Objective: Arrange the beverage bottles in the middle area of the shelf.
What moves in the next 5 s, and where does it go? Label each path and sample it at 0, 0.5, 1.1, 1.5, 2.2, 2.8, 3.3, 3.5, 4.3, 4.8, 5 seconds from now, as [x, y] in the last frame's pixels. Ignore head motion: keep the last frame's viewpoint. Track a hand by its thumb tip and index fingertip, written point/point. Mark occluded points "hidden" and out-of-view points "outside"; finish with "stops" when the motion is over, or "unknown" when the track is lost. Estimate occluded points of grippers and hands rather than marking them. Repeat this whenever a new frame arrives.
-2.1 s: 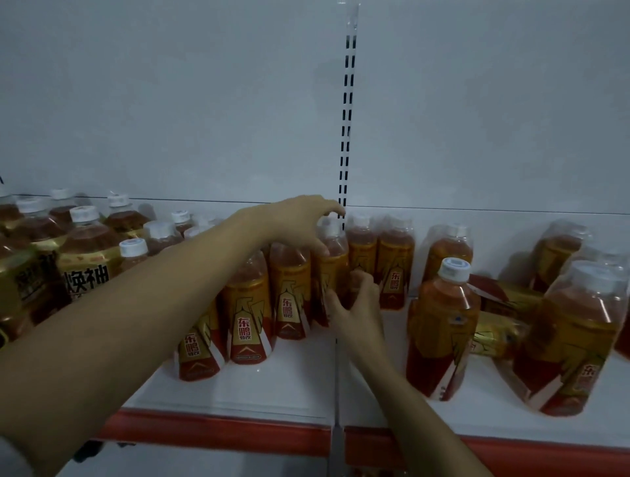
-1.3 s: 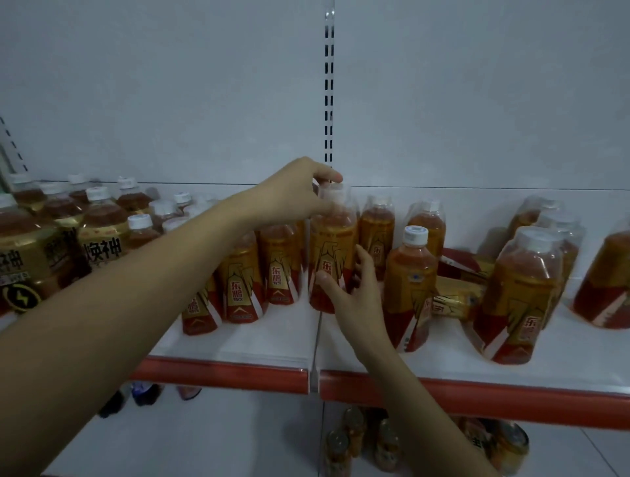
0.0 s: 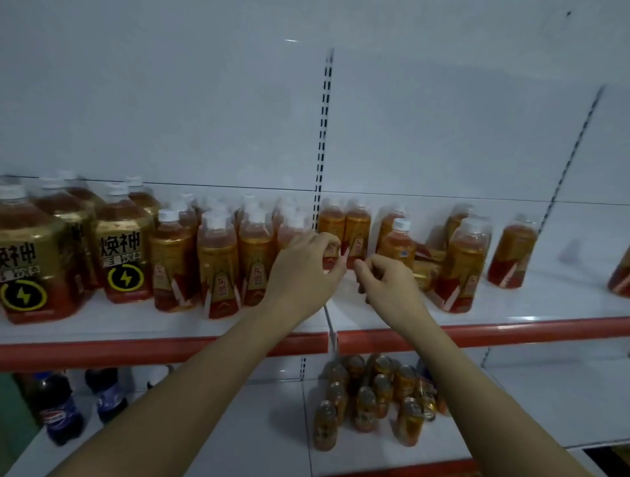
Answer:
small amber drink bottle with clear cap cover: [331, 226] [331, 226] [331, 226] [334, 231] [330, 235] [314, 237] [315, 231] stops
small amber drink bottle with bare white cap: [397, 251] [397, 251] [397, 251] [397, 251] [397, 251] [397, 251] [397, 251] [397, 251] [421, 271] [392, 263] [363, 250]
left hand: [344, 252]/[340, 241] [416, 288]/[409, 285] [357, 193]/[353, 181] [338, 213]/[341, 193] [327, 217]/[333, 199] [321, 221]/[325, 196] [377, 182]/[371, 166] [411, 189]/[399, 184] [433, 262]/[422, 225] [414, 260]/[396, 213] [382, 248]/[372, 208]
right hand: [356, 259]/[360, 284] [444, 285]/[449, 308] [369, 175]/[368, 178] [352, 212]/[351, 211] [339, 228]/[335, 223] [334, 217]/[337, 219] [399, 141]/[391, 148] [438, 165]/[430, 165] [435, 270]/[423, 254] [400, 271]/[390, 247] [362, 264]/[361, 241]

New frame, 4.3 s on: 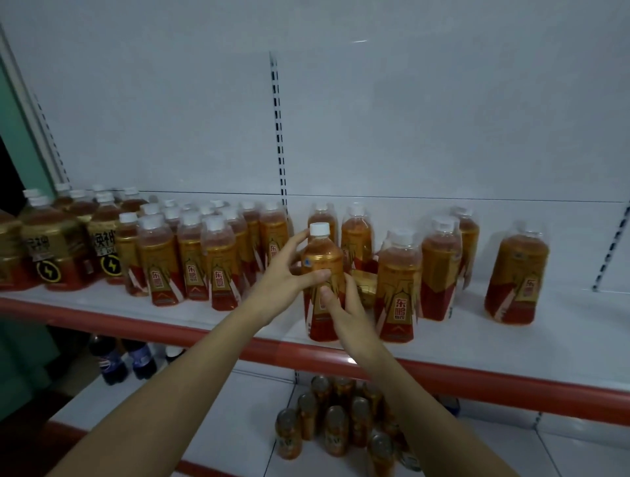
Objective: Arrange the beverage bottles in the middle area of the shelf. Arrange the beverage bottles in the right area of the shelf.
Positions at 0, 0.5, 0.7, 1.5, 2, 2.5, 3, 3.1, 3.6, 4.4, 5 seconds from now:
small amber drink bottle with bare white cap: [323, 283] [298, 272] [283, 256] [266, 255] [265, 248] stops
small amber drink bottle with clear cap cover: [398, 288] [398, 288] [398, 288] [398, 288] [398, 288] [397, 280] [392, 280] [388, 279] [369, 273] [264, 269] [263, 267]
left hand: [327, 275]/[317, 232] [305, 270]/[300, 217] [287, 255]/[284, 213] [263, 238]/[265, 216] [335, 228]/[340, 217] [401, 274]/[383, 243] [410, 290]/[379, 252] [411, 291]/[368, 253] [385, 290]/[352, 210] [269, 261]/[256, 207] [312, 263]/[314, 240]
right hand: [322, 284]/[329, 265] [287, 281]/[301, 254] [273, 270]/[279, 247] [256, 261]/[272, 241] [337, 273]/[327, 271] [401, 300]/[418, 276] [387, 322]/[414, 265] [390, 326]/[412, 267] [361, 320]/[388, 265] [255, 294]/[280, 263] [315, 285]/[312, 281]

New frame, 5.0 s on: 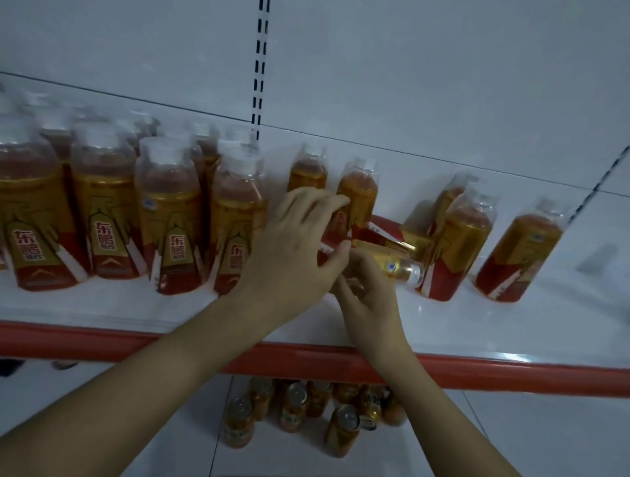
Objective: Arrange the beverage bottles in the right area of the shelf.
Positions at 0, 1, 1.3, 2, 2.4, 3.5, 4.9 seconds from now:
small amber drink bottle with clear cap cover: [457, 246] [463, 242] [462, 246] [519, 256] [509, 244] [336, 184] [317, 199]
small amber drink bottle with clear cap cover: [356, 199] [356, 199] [356, 199] [356, 199] [356, 199] [356, 199] [388, 179]
left hand: [346, 237]/[341, 201] [476, 259]/[470, 210] [494, 256]/[470, 206] [573, 255]/[534, 172] [549, 252]/[563, 132] [352, 188]/[364, 114] [426, 151]/[427, 76]
right hand: [333, 265]/[327, 258] [476, 281]/[472, 250] [452, 288]/[460, 260] [510, 301]/[490, 256] [473, 295]/[477, 247] [325, 234]/[332, 211] [387, 165]/[411, 130]

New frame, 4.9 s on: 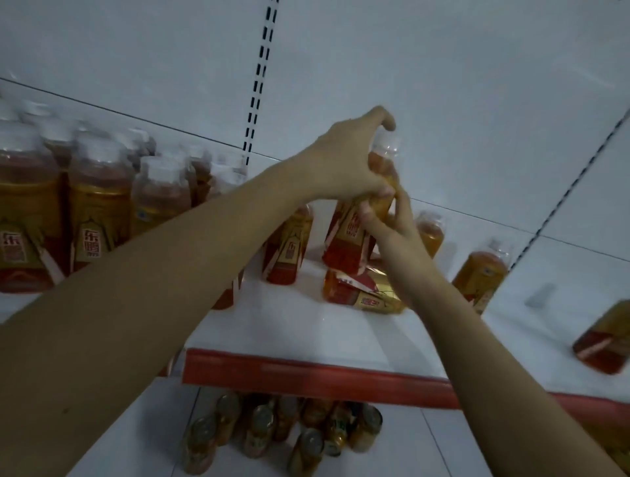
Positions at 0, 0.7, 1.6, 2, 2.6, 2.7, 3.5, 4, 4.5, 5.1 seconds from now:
small amber drink bottle with clear cap cover: [360, 211] [290, 259] [288, 247] stops
small amber drink bottle with clear cap cover: [366, 290] [366, 290] [369, 242] [338, 227] [348, 234] [348, 235] [362, 234] stops
small amber drink bottle with clear cap cover: [605, 339] [605, 339] [605, 339] [605, 339] [605, 339] [605, 339] [605, 339] [626, 329] outside [464, 277]
left hand: [392, 191]/[395, 132] [326, 222]/[327, 167] [413, 240]/[392, 209] [372, 225]/[348, 196] [369, 231]/[351, 208] [367, 231]/[349, 206] outside outside outside [498, 277]/[496, 209]
right hand: [360, 200]/[382, 172] [293, 270]/[313, 238] [406, 286]/[411, 249] [328, 263]/[333, 245] [356, 265]/[356, 258] [359, 265]/[358, 256] outside outside outside [450, 300]/[456, 272]

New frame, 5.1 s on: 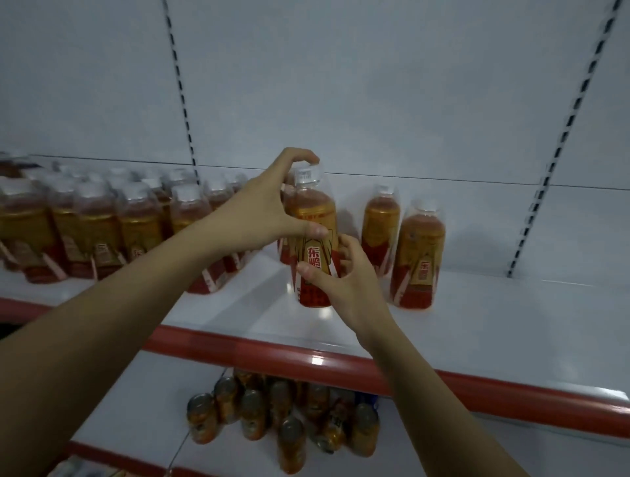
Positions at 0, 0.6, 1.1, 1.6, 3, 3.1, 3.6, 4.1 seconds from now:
small amber drink bottle with clear cap cover: [340, 257] [340, 257] [340, 257] [340, 257] [340, 257] [340, 257] [346, 263] [383, 244]
small amber drink bottle with clear cap cover: [312, 238] [273, 234] [278, 214] stops
small amber drink bottle with clear cap cover: [417, 256] [417, 256] [417, 256] [420, 255] [259, 246] stops
left hand: [331, 231]/[323, 161] [283, 230]/[280, 177] [375, 225]/[374, 195] [453, 253]/[419, 189] [270, 246]/[238, 183] [267, 237]/[238, 180] [338, 282]/[358, 240] [399, 255]/[374, 221]
right hand: [299, 263]/[321, 236] [263, 253]/[282, 232] [393, 216]/[386, 213] [412, 286]/[423, 256] [252, 283]/[272, 254] [268, 273]/[287, 249] [333, 278]/[353, 248] [374, 220]/[392, 197]

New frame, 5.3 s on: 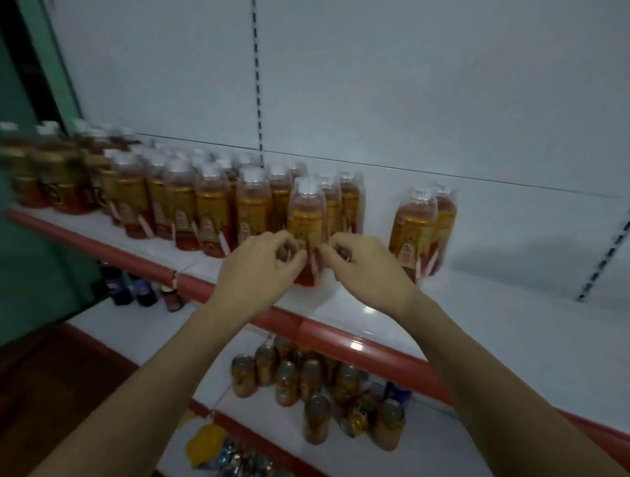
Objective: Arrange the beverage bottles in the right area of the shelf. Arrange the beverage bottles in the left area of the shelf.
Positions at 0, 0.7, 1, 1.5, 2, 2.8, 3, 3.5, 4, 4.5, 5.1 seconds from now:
large gold-label energy drink bottle: [20, 167] [20, 167] [20, 167] [20, 167] [20, 167] [30, 163] [32, 164] [54, 171] [20, 158] [30, 161] [34, 163]
left hand: [306, 248]/[300, 255] outside outside outside outside [8, 163]/[41, 147] [2, 161]/[46, 151] [54, 140]/[73, 142] outside/[30, 136] [12, 152]/[37, 138] [11, 152]/[38, 140]
right hand: [321, 243]/[331, 269] outside/[23, 314] outside outside outside [16, 158]/[36, 142] [15, 158]/[44, 143] [33, 141]/[66, 145] [0, 138]/[52, 139] [20, 142]/[55, 140] [21, 143]/[69, 148]

